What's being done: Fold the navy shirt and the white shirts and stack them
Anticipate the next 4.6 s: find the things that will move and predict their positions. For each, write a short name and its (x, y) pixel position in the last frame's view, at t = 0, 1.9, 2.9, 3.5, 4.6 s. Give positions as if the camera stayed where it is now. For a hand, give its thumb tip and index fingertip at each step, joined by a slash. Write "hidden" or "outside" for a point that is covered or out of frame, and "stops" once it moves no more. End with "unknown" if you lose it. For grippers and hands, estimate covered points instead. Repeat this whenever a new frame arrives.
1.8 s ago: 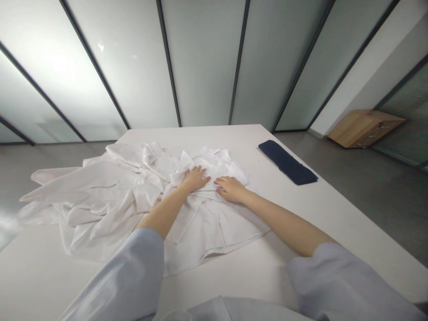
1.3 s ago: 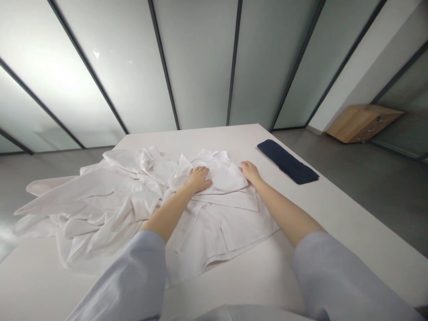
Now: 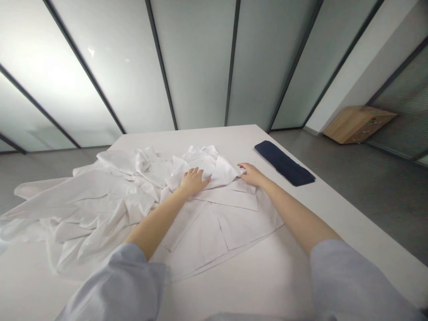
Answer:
left hand: (210, 178)/(203, 172) (178, 174)/(175, 167) (196, 187)/(194, 179) (195, 181)/(191, 174) (198, 187)/(191, 177)
right hand: (240, 175)/(236, 165) (250, 163)/(252, 156) unknown

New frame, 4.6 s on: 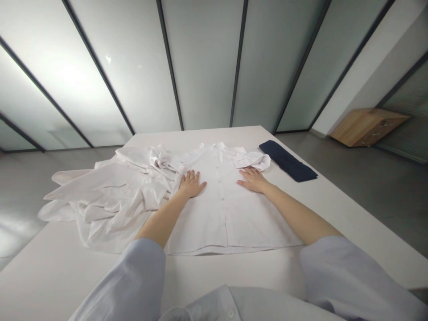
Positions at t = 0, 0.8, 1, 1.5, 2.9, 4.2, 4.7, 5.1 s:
right hand: (237, 181)/(239, 172) (235, 176)/(234, 171) (236, 176)/(235, 171) (244, 167)/(244, 159) (232, 177)/(234, 169) (251, 164)/(248, 168) (256, 165)/(254, 168) (256, 165)/(253, 168)

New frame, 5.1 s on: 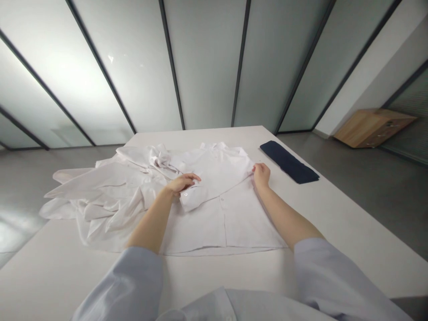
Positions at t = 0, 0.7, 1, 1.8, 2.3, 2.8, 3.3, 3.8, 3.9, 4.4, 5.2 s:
left hand: (194, 185)/(198, 181) (184, 197)/(187, 188) (197, 183)/(199, 177) (207, 186)/(203, 176) (207, 187)/(203, 177) (207, 187)/(203, 176) (207, 187)/(204, 177) (207, 185)/(204, 176) (207, 183)/(204, 174) (200, 181)/(200, 178) (195, 178)/(195, 174)
right hand: (256, 165)/(254, 169) (254, 166)/(252, 169) (249, 167)/(247, 167) (253, 162)/(254, 166) (246, 157)/(249, 157) (247, 161)/(250, 165) (248, 162)/(249, 159) (238, 168)/(243, 159) (233, 171)/(237, 163) (234, 174)/(237, 169) (237, 175)/(237, 170)

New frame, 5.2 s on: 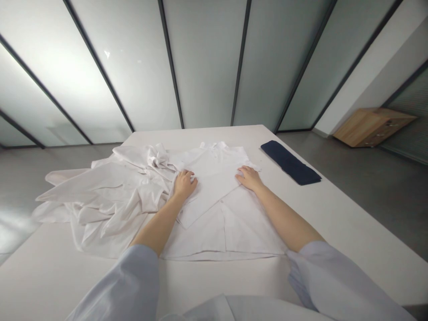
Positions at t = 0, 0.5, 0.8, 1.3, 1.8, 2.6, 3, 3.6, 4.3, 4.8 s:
left hand: (195, 179)/(194, 175) (191, 178)/(185, 167) (191, 178)/(187, 168) (184, 179)/(188, 168) (188, 173)/(189, 173) (216, 201)/(221, 181) (216, 199)/(222, 184) (205, 187)/(202, 171) (179, 165)/(181, 162) (178, 173)/(179, 165)
right hand: (237, 176)/(237, 171) (237, 176)/(236, 172) (237, 177)/(236, 172) (237, 177)/(237, 172) (237, 177)/(237, 172) (224, 179)/(224, 188) (224, 178)/(228, 187) (264, 173)/(260, 174) (271, 190)/(269, 189) (273, 209)/(274, 211)

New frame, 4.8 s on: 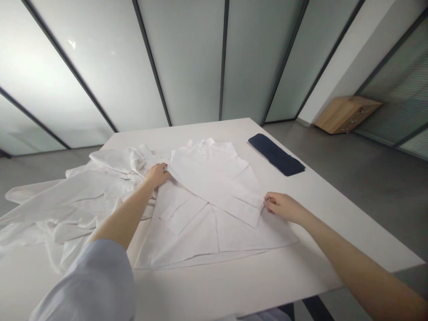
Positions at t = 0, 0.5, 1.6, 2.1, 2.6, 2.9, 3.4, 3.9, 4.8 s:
left hand: (167, 174)/(167, 166) (194, 190)/(202, 181) (183, 153)/(180, 152) (179, 160)/(175, 161) unknown
right hand: (263, 201)/(264, 203) (233, 182)/(232, 174) (240, 187)/(241, 191) (239, 187)/(241, 191) (239, 185)/(240, 190) (239, 185)/(240, 190) (239, 186)/(239, 189) (239, 185)/(239, 189) (239, 186)/(237, 181)

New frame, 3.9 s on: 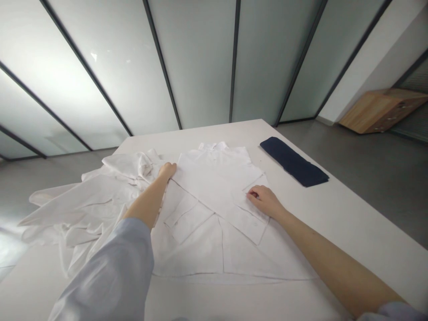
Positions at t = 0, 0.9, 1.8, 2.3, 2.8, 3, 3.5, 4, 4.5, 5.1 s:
white button-up shirt: (218, 202) (217, 202) (219, 201) (223, 206) (227, 207) (227, 207) (225, 221) (224, 224) (225, 234) (225, 234)
left hand: (175, 167)/(174, 169) (194, 164)/(186, 160) (204, 190)/(197, 179) (208, 199)/(198, 183) (211, 188)/(203, 177) (204, 182)/(197, 174) (201, 195)/(193, 185) (205, 181)/(199, 172) (199, 171)/(196, 165) (202, 166)/(203, 164)
right hand: (248, 195)/(248, 199) (248, 196)/(246, 189) (245, 197)/(244, 185) (248, 202)/(248, 190) (240, 187)/(242, 176) (243, 186)/(245, 176) (244, 195)/(245, 185) (234, 177)/(239, 168) (239, 167)/(239, 162) (236, 163)/(233, 164)

